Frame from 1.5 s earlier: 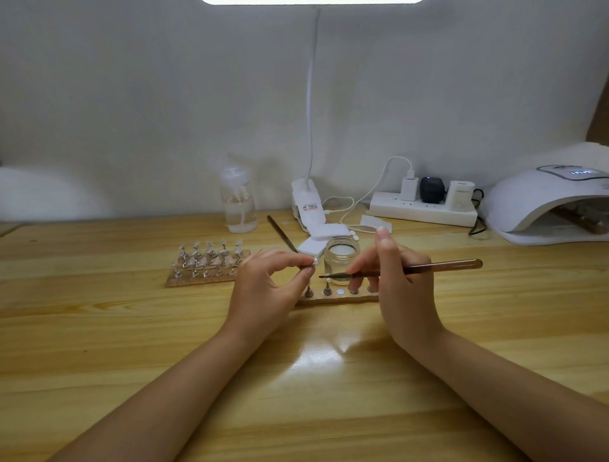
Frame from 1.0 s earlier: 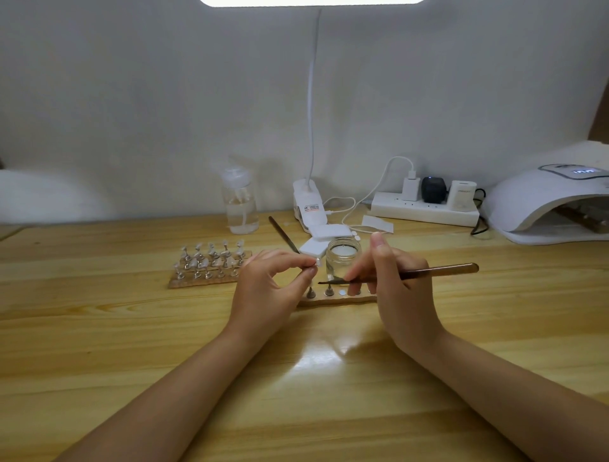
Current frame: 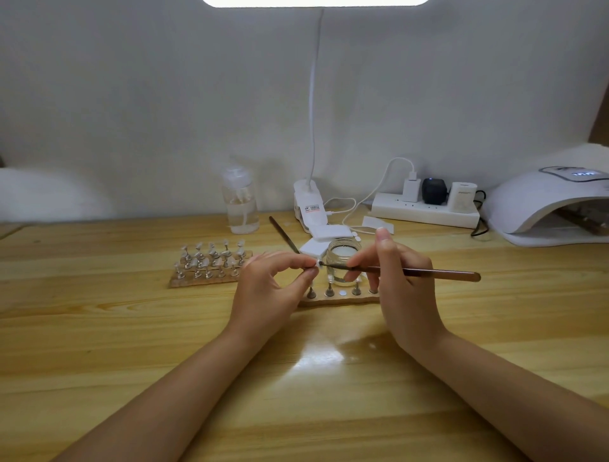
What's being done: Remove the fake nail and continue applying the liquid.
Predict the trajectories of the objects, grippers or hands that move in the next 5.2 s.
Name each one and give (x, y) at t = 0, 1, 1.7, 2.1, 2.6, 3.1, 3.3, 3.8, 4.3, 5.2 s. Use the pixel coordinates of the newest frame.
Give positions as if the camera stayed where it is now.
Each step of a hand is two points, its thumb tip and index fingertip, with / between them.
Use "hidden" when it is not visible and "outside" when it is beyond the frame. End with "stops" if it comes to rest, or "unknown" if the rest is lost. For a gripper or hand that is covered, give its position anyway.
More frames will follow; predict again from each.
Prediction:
brown-handled nail brush: (400, 271) (395, 272) (399, 274) (415, 262) (391, 278) (390, 278) (401, 278) (394, 282) (393, 284) (382, 282)
left hand: (318, 270)/(322, 260) (318, 268)/(323, 258) (316, 269)/(321, 258) (315, 266)/(319, 258) (310, 263)/(315, 250) (312, 264)/(317, 245) (314, 263)/(318, 245) (313, 265)/(316, 247) (313, 264)/(316, 245) (309, 264)/(319, 251)
right hand: (377, 230)/(345, 263) (368, 227)/(342, 262) (377, 230)/(343, 267) (425, 215)/(357, 252) (352, 240)/(337, 259) (360, 234)/(335, 267) (373, 237)/(342, 266) (363, 241)/(336, 271) (360, 243)/(335, 277) (347, 243)/(328, 267)

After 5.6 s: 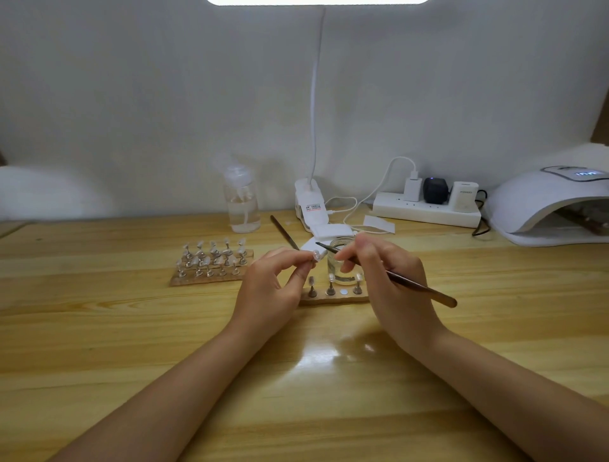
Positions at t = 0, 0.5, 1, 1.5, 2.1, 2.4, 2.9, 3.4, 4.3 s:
brown-handled nail brush: (386, 273) (386, 274) (387, 274) (400, 266) (364, 276) (371, 270) (385, 275) (375, 285) (382, 286)
fake nail on small metal stand: (316, 256) (316, 258) (317, 259) (316, 255) (328, 264) (333, 257) (349, 268) (342, 282) (338, 283)
left hand: (310, 263)/(320, 254) (311, 264)/(321, 254) (311, 264)/(324, 254) (315, 263)/(324, 249) (325, 273)/(334, 258) (330, 271)/(335, 252) (340, 298)/(326, 250) (333, 301)/(327, 261) (328, 296)/(324, 261)
right hand: (352, 232)/(334, 259) (355, 236)/(333, 256) (357, 234)/(335, 255) (355, 232)/(347, 243) (320, 273)/(327, 244) (327, 263)/(333, 238) (346, 275)/(346, 253) (339, 288)/(337, 267) (348, 288)/(346, 265)

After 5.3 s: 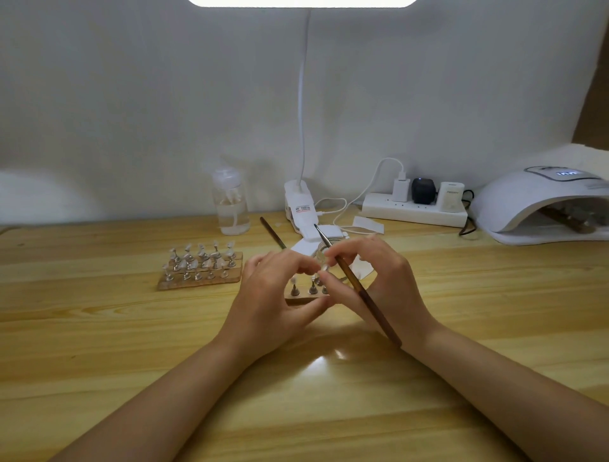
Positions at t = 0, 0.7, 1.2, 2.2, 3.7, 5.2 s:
brown-handled nail brush: (358, 286) (407, 231) (358, 213) (400, 197) (379, 279) (393, 272)
fake nail on small metal stand: (323, 265) (303, 264) (302, 260) (300, 260) (303, 260) (304, 264)
left hand: (335, 296)/(322, 272) (313, 271)/(318, 265) (309, 270)/(312, 254) stops
right hand: (321, 271)/(324, 253) (374, 210)/(357, 217) (325, 223)/(341, 232) (369, 198)/(384, 206) (337, 248)/(329, 259) (355, 229)/(340, 262)

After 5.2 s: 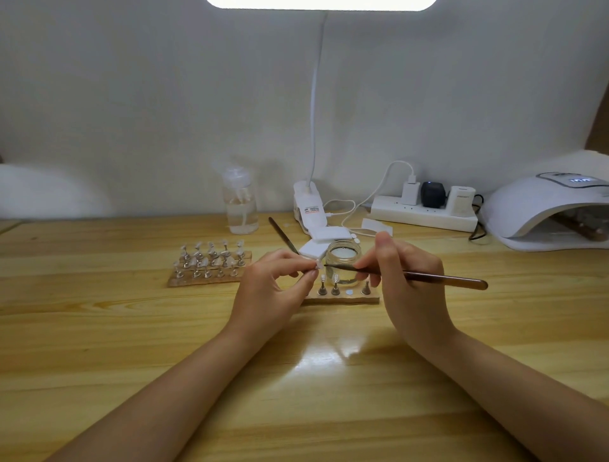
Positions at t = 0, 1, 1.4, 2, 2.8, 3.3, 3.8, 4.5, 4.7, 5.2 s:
brown-handled nail brush: (406, 275) (394, 274) (400, 272) (407, 271) (394, 273) (402, 272) (409, 276) (403, 274) (404, 274) (417, 267)
left hand: (315, 272)/(323, 257) (316, 271)/(323, 259) (316, 271)/(323, 259) (317, 272)/(324, 258) (318, 273)/(324, 261) (317, 275)/(325, 263) (317, 274)/(325, 264) (322, 276)/(331, 267) (321, 276)/(331, 266) (320, 274)/(325, 262)
right hand: (369, 231)/(353, 264) (363, 237)/(343, 261) (372, 229)/(350, 258) (380, 227)/(353, 258) (362, 237)/(343, 260) (372, 233)/(350, 258) (372, 235)/(355, 270) (373, 233)/(351, 262) (373, 234)/(351, 267) (396, 227)/(365, 260)

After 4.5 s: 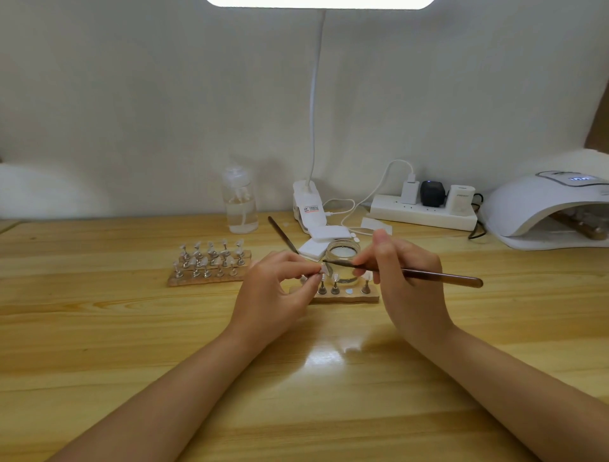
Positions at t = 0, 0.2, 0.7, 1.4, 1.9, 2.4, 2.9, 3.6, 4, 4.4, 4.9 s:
brown-handled nail brush: (402, 272) (403, 273) (417, 266) (401, 275) (401, 272) (402, 271) (406, 272) (400, 271) (410, 273) (402, 274) (398, 272)
right hand: (372, 232)/(350, 261) (373, 233)/(351, 266) (395, 226)/(364, 258) (371, 237)/(346, 266) (380, 234)/(350, 263) (375, 227)/(350, 262) (381, 231)/(352, 263) (376, 230)/(350, 261) (385, 231)/(354, 265) (376, 232)/(348, 268) (370, 228)/(348, 263)

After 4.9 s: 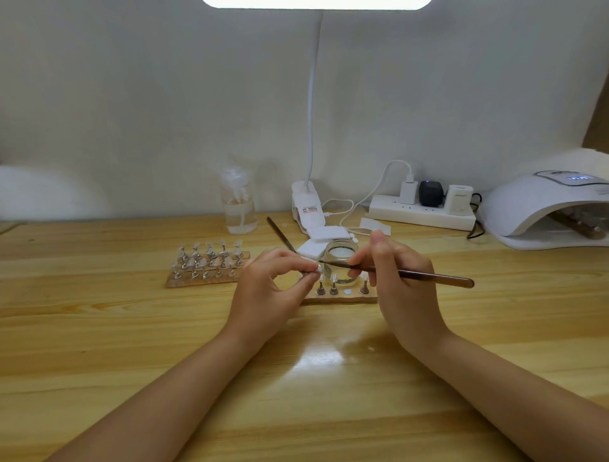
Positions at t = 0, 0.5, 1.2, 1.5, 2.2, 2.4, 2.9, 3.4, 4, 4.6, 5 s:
brown-handled nail brush: (396, 272) (405, 272) (398, 273) (405, 273) (407, 270) (418, 260) (366, 274) (380, 265) (381, 276) (394, 273) (398, 270)
fake nail on small metal stand: (320, 269) (320, 269) (318, 267) (318, 267) (315, 263) (314, 263) (322, 269) (339, 259) (349, 283) stops
left hand: (321, 273)/(323, 265) (321, 274)/(324, 265) (318, 273)/(322, 264) (318, 274)/(322, 262) (315, 272)/(318, 263) (316, 271)/(319, 263) (323, 279)/(328, 264) (331, 282)/(328, 256) (325, 293)/(315, 252) (323, 294)/(316, 256) (323, 294)/(317, 258)
right hand: (368, 229)/(346, 264) (383, 232)/(352, 262) (371, 227)/(347, 263) (383, 232)/(352, 270) (393, 217)/(353, 256) (422, 217)/(363, 237) (317, 284)/(327, 253) (334, 265)/(344, 244) (343, 284)/(348, 262) (356, 281)/(360, 261) (363, 274)/(368, 261)

